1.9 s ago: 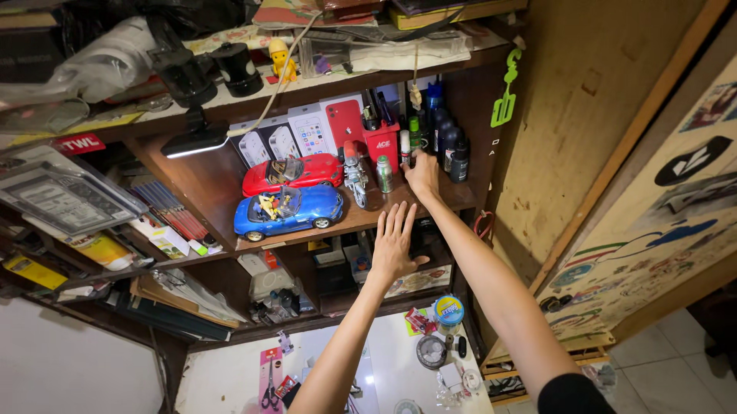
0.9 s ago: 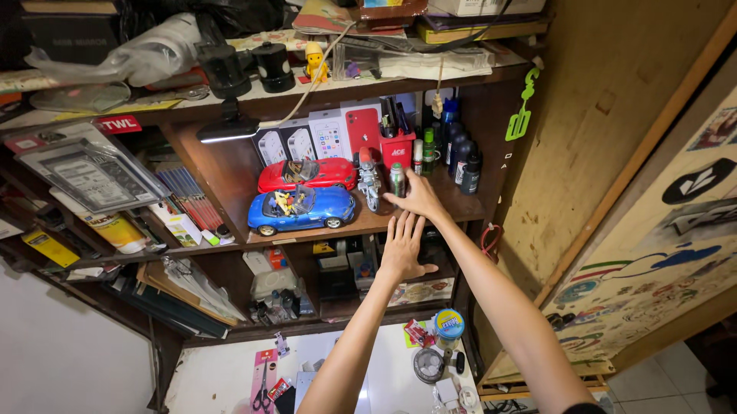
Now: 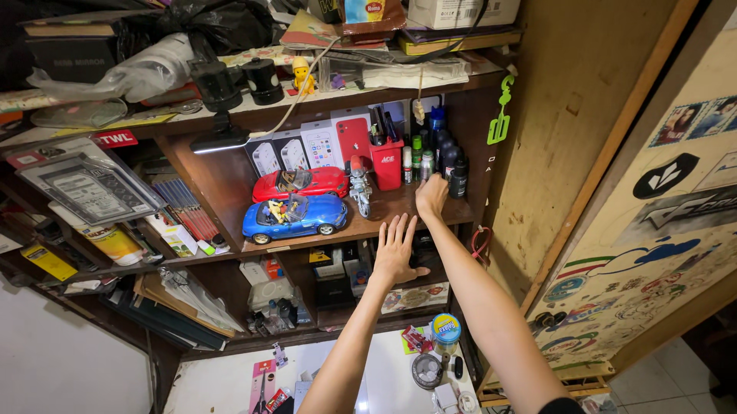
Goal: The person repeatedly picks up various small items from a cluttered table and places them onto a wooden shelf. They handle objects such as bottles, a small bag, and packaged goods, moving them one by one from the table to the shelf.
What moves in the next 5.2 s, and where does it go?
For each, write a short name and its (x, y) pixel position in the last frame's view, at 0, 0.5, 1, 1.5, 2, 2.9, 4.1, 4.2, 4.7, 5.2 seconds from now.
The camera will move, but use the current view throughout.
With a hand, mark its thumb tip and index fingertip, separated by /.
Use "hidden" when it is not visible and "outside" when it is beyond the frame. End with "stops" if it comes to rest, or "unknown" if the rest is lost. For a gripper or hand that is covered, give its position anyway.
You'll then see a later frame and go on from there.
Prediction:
small round pink container: hidden hidden outside outside outside (244, 400) (324, 400) (325, 404) (334, 389) (340, 303)
left hand: (427, 274)/(412, 216) (426, 273)/(412, 215) (404, 307)/(382, 272) outside outside (252, 411)/(246, 391) (321, 409)/(323, 387) (322, 413)/(323, 386) (289, 410)/(288, 392) (281, 404)/(277, 388)
right hand: (424, 180)/(430, 181) (425, 180)/(429, 183) (402, 284)/(397, 278) outside outside outside (335, 402)/(336, 392) (335, 404)/(336, 394) (336, 388)/(344, 382) (341, 303)/(349, 302)

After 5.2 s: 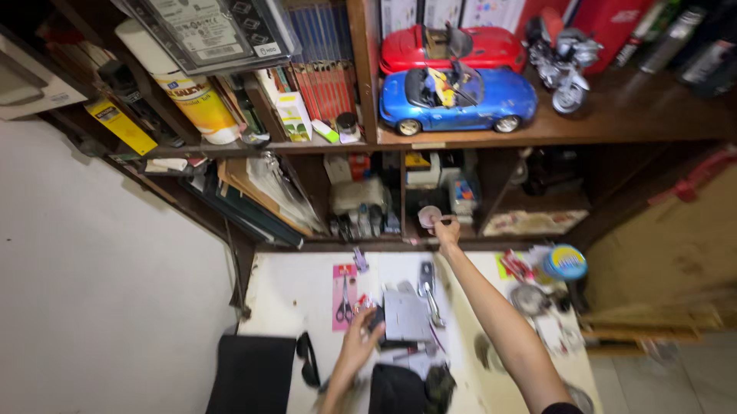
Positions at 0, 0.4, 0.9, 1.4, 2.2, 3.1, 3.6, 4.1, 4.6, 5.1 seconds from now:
small round pink container: (430, 217) (417, 194) (415, 192) stops
metal door handle with plate: (428, 290) (428, 290) (428, 290) (428, 290) (424, 280) (515, 285) (579, 311) (603, 229) (580, 168) (587, 165)
left hand: (385, 325)/(375, 306) (383, 333)/(376, 313) (387, 337)/(380, 319) (391, 348)/(375, 325) (402, 397)/(389, 377) (458, 377)/(448, 353) (562, 310)/(532, 277) (576, 306)/(547, 279) (555, 335)/(544, 322) (538, 336)/(531, 325)
right hand: (433, 217)/(442, 218) (424, 200)/(427, 198) (421, 203)/(427, 191) (431, 248)/(438, 239) (424, 306)/(436, 302) (520, 316)/(510, 311) (569, 351)/(574, 333) (585, 258)/(586, 237) (552, 169)/(558, 158) (548, 161)/(558, 148)

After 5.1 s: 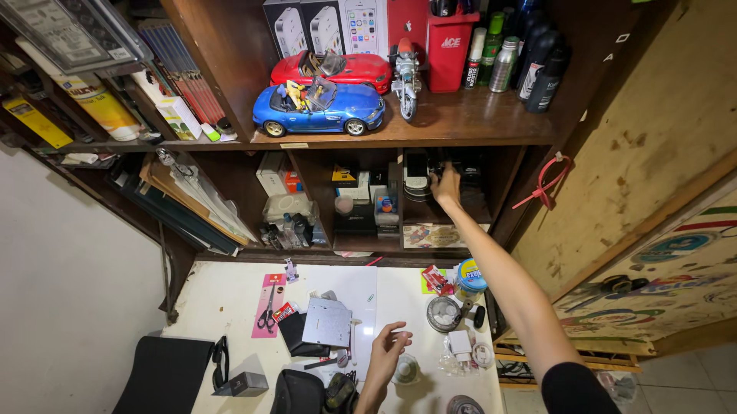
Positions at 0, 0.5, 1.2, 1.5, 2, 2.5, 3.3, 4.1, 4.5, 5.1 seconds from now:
metal door handle with plate: (438, 173) (447, 172) (419, 174) (415, 186) stops
red packet: (436, 279) (436, 279) (436, 279) (436, 279) (436, 279) (436, 279) (425, 277) (467, 355) (483, 368) (473, 356)
neon green sticky note pad: (426, 284) (426, 284) (426, 284) (426, 284) (426, 284) (426, 284) (426, 284) (426, 284) (444, 288) (435, 297)
left hand: (405, 333)/(405, 325) (398, 336)/(399, 328) (400, 337)/(400, 329) (397, 340)/(397, 332) (409, 336)/(389, 309) (393, 407)/(388, 391) outside (430, 291)/(424, 278) (445, 299)/(437, 274) (429, 289)/(425, 285)
right hand: (434, 175)/(441, 163) (442, 169)/(444, 167) (421, 172)/(420, 171) (429, 166)/(428, 162) (427, 313)/(414, 313) (469, 390)/(469, 378) (425, 290)/(425, 272) (464, 360)/(475, 344) (481, 370)/(492, 356) (468, 357)/(480, 347)

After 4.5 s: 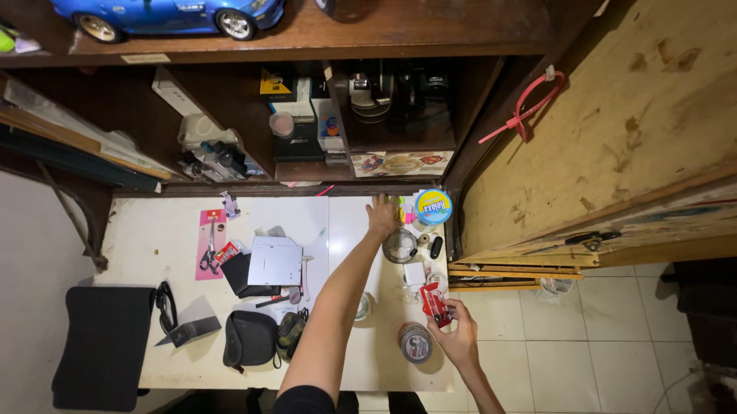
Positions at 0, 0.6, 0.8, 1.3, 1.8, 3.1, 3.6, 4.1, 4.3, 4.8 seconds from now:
red packet: (434, 305) (422, 293) (418, 290) (402, 287) (361, 267) (360, 148) (372, 144) (362, 190) (330, 222) (269, 169)
neon green sticky note pad: (402, 209) (391, 218) (391, 218) (354, 226) (342, 229) (353, 144) (358, 137) (351, 167) (324, 205) (283, 159)
pack of multicolored sticky flags: (403, 213) (390, 212) (388, 212) (336, 219) (309, 233) (304, 249) (304, 259) (285, 270) (262, 269) (234, 223)
left hand: (400, 225)/(393, 196) (384, 213)/(380, 208) (385, 214)/(381, 208) (343, 223)/(341, 219) (316, 229)/(323, 221) (305, 242)/(311, 238) (303, 254)/(307, 250) (288, 265)/(294, 260) (265, 263)/(273, 259) (240, 221)/(247, 216)
right hand: (430, 317)/(444, 301) (416, 304)/(431, 291) (416, 302)/(430, 288) (419, 289)/(424, 278) (363, 272)/(369, 246) (357, 152)/(360, 147) (369, 144)/(375, 147) (365, 192)/(366, 184) (336, 227)/(338, 217) (283, 178)/(289, 176)

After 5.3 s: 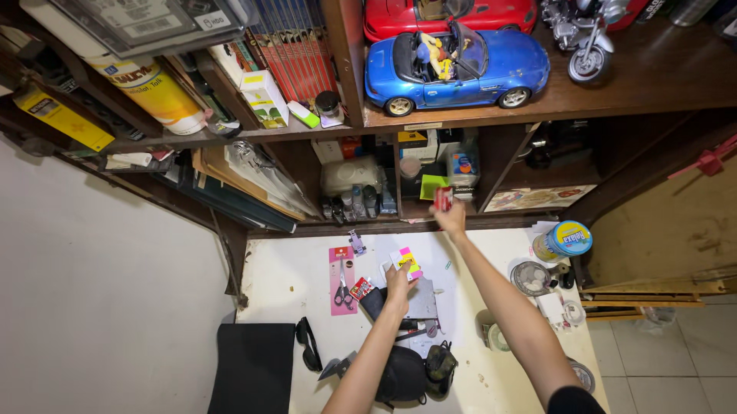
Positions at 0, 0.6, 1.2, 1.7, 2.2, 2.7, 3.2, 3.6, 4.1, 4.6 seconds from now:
red packet: (442, 200) (428, 203) (426, 199) (470, 213) (491, 229) (480, 227) (456, 212) (425, 211) (421, 210) (408, 206)
neon green sticky note pad: (433, 186) (433, 183) (433, 174) (427, 169) stops
pack of multicolored sticky flags: (405, 263) (412, 260) (416, 262) (428, 202) (436, 172) stops
left hand: (408, 264)/(410, 260) (414, 261)/(415, 258) (419, 264)/(421, 261) (433, 211)/(424, 205) (438, 180)/(432, 177) (439, 196)/(434, 181) (428, 211)/(429, 200) (421, 230)/(419, 223) (417, 226)/(415, 217) (471, 278)/(461, 258)
right hand: (433, 210)/(442, 204) (430, 215)/(436, 196) (427, 210)/(434, 189) (460, 223)/(466, 209) (479, 240)/(485, 231) (471, 239)/(481, 225) (466, 226)/(462, 206) (438, 220)/(430, 208) (431, 218)/(432, 207) (466, 264)/(448, 263)

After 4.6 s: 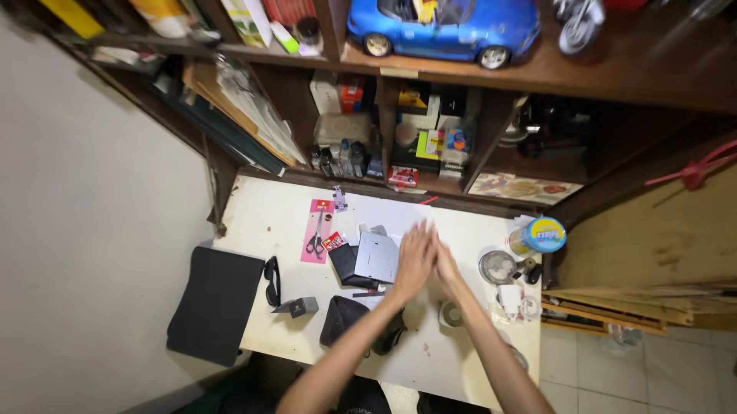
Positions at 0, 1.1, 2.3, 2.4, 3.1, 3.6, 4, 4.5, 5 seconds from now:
silver laptop optical drive: (378, 256) (370, 252) (291, 248) (279, 237) (230, 224) (229, 242) (260, 224) (326, 135) (341, 112)
left hand: (433, 243)/(428, 222) (301, 301)/(304, 292) (286, 261)/(291, 243) (277, 256)/(284, 238) (233, 228)/(248, 210) (263, 243)/(277, 237) (270, 246)/(279, 226) (217, 227)/(235, 221) (202, 230)/(220, 228)
right hand: (435, 231)/(419, 228) (383, 262)/(385, 271) (324, 270)/(327, 258) (317, 266)/(322, 251) (271, 262)/(281, 247) (215, 287)/(243, 252) (295, 245)/(309, 236) (342, 149)/(347, 151) (356, 128)/(365, 137)

